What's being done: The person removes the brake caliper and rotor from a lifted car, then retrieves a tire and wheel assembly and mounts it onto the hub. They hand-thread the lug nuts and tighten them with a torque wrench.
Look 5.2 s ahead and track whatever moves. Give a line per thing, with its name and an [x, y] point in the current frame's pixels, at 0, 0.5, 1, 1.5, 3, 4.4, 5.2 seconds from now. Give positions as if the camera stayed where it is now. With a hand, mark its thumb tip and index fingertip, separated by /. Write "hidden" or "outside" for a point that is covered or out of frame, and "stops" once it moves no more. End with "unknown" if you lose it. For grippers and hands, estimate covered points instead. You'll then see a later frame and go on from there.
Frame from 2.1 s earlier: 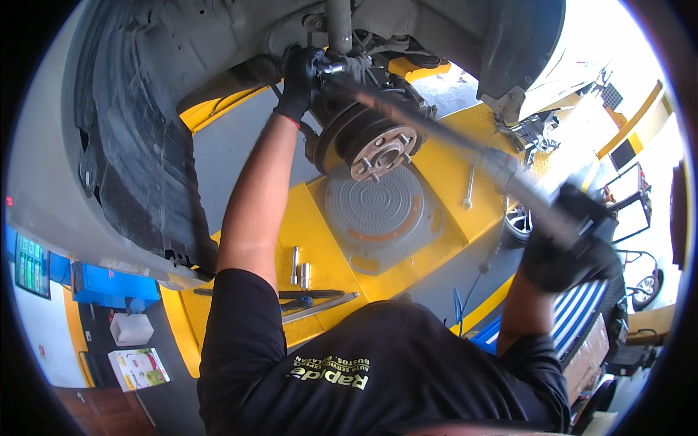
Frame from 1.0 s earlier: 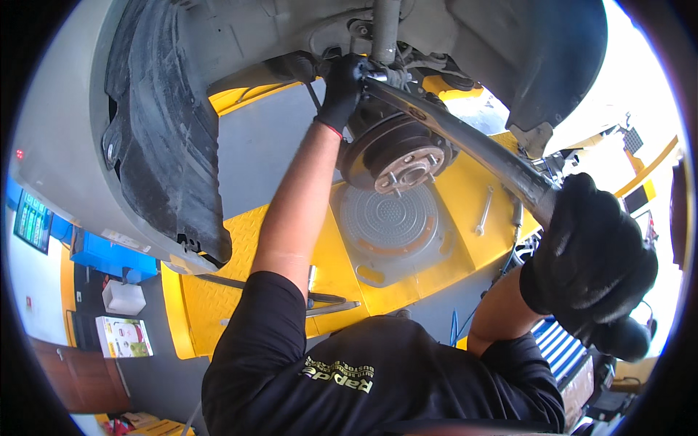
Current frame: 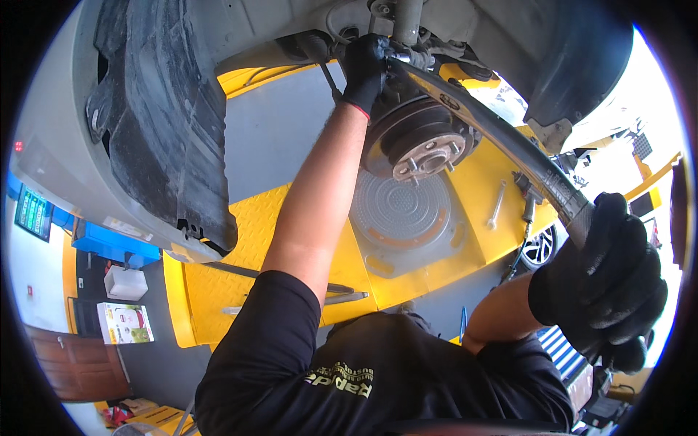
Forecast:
long chrome torque wrench: [505, 137] [494, 144] [477, 157] [516, 98] [464, 40] [480, 7] [495, 135]
left hand: [388, 46]/[389, 44] [387, 49]/[386, 44] [380, 53]/[377, 47] [381, 48]/[389, 53] [382, 61]/[386, 57] [372, 64]/[385, 64] [378, 72]/[384, 70]
right hand: [605, 210]/[611, 207] [602, 232]/[605, 226] [547, 277]/[552, 274] unknown

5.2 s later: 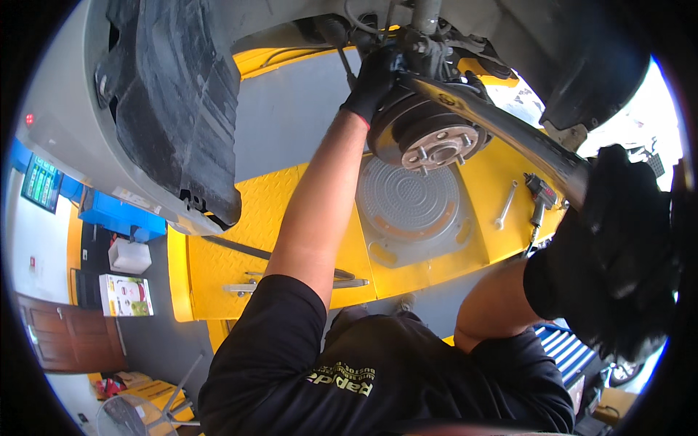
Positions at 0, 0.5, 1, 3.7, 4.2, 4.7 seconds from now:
long chrome torque wrench: [510, 129] [521, 78] [496, 20] [524, 50] [529, 39] [491, 94]
left hand: [398, 58]/[405, 57] [399, 60]/[403, 51] [398, 55]/[407, 53] [411, 59]/[417, 61] [418, 69]/[418, 58] [345, 125]/[332, 118]

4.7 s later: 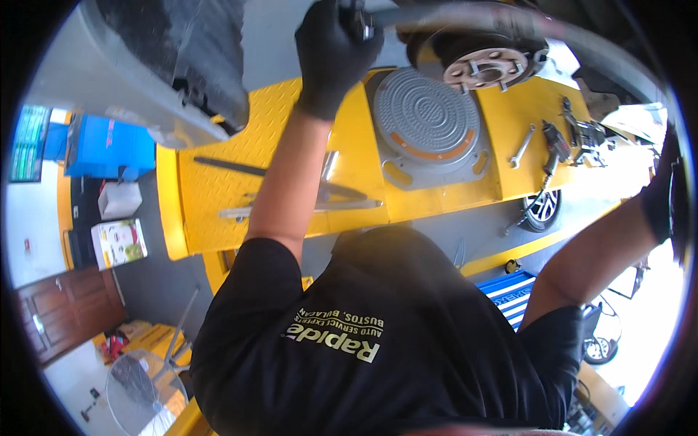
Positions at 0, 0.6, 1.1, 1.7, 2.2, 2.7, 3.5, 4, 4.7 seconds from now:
long chrome torque wrench: [534, 24] [362, 225] [260, 199] [262, 199] [242, 199] [242, 199] [242, 199] [242, 199] hidden
pair of chrome sockets: [328, 167] [328, 167] [328, 167] [328, 167] [287, 159] [259, 184] hidden hidden hidden
pneumatic impact wrench with blue hose: [555, 144] [555, 144] [555, 144] [555, 144] [555, 144] [555, 144] [555, 144] [555, 144] [558, 168]
left hand: [376, 22]/[360, 13] [293, 233]/[276, 225] [204, 220]/[195, 215] [199, 227]/[189, 216] [278, 200]/[270, 177] [269, 206]/[252, 179] [295, 152]/[279, 150] [506, 180]/[502, 162] [541, 173]/[543, 162]

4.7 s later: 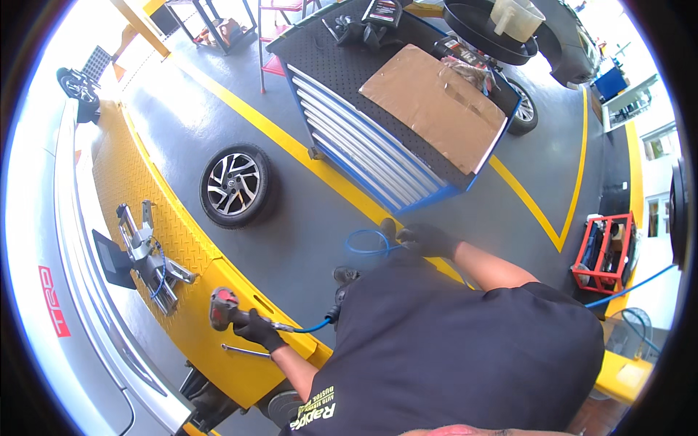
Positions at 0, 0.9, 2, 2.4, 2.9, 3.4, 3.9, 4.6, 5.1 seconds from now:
pneumatic impact wrench with blue hose: [227, 311] [348, 35] hidden hidden hidden hidden hidden hidden hidden
Yokohama tire on black and silver alloy wheel: [237, 186] [237, 186] [237, 186] [237, 186] [237, 186] [234, 187] [234, 188] [227, 171] [237, 150]
left hand: [247, 309]/[235, 312] [365, 54]/[345, 45] [208, 185]/[206, 192] [209, 176]/[215, 186] [222, 162]/[229, 168] [218, 196]/[226, 200] [217, 208]/[232, 212] [206, 167]/[217, 173] [222, 142]/[230, 146]
right hand: [404, 243]/[400, 236] [447, 154]/[443, 146] [232, 134]/[230, 130] [193, 116]/[191, 118] [157, 176]/[146, 195] [152, 182]/[142, 203] [147, 187]/[138, 208] [158, 204]/[150, 216] [203, 166]/[203, 173]

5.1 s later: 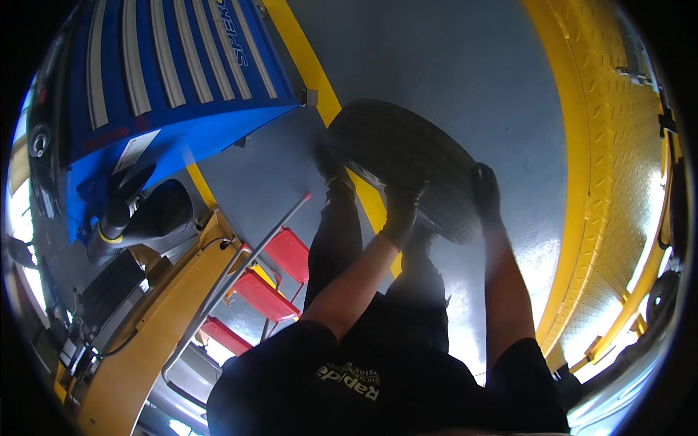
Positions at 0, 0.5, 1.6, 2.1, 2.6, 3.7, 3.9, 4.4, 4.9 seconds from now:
Yokohama tire on black and silver alloy wheel: [401, 166] [393, 134] outside outside outside outside outside hidden hidden
left hand: [416, 189]/[409, 176] [374, 165]/[356, 137] outside/[290, 6] outside outside outside unknown
right hand: [472, 171]/[478, 164] [426, 100]/[436, 92] [407, 32]/[415, 33] outside outside unknown

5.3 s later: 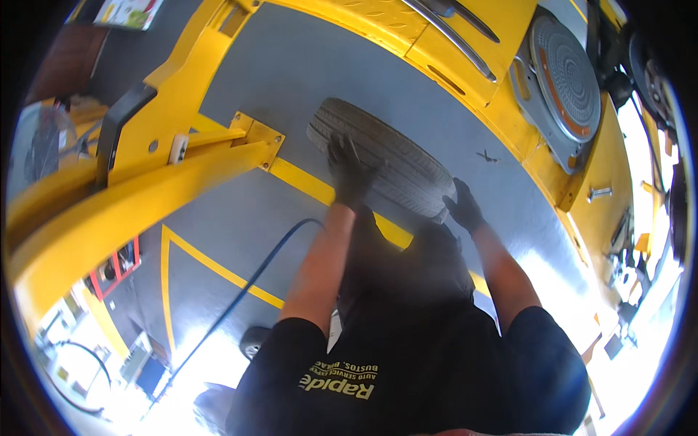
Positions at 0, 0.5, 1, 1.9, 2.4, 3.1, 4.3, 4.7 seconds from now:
Yokohama tire on black and silver alloy wheel: [382, 158] [411, 187] [448, 205] [428, 237] [428, 204] [430, 236] hidden hidden
left hand: [384, 164]/[346, 133] [427, 197]/[423, 168] [457, 199]/[453, 172] [440, 236]/[438, 216] [434, 200]/[436, 174] [325, 201]/[342, 209] [594, 114]/[619, 149] [577, 46]/[600, 76]
right hand: [443, 198]/[455, 177] [428, 241]/[440, 243] [431, 239]/[422, 226] [421, 243]/[419, 234] [409, 218]/[416, 213] [440, 272]/[450, 260] unknown

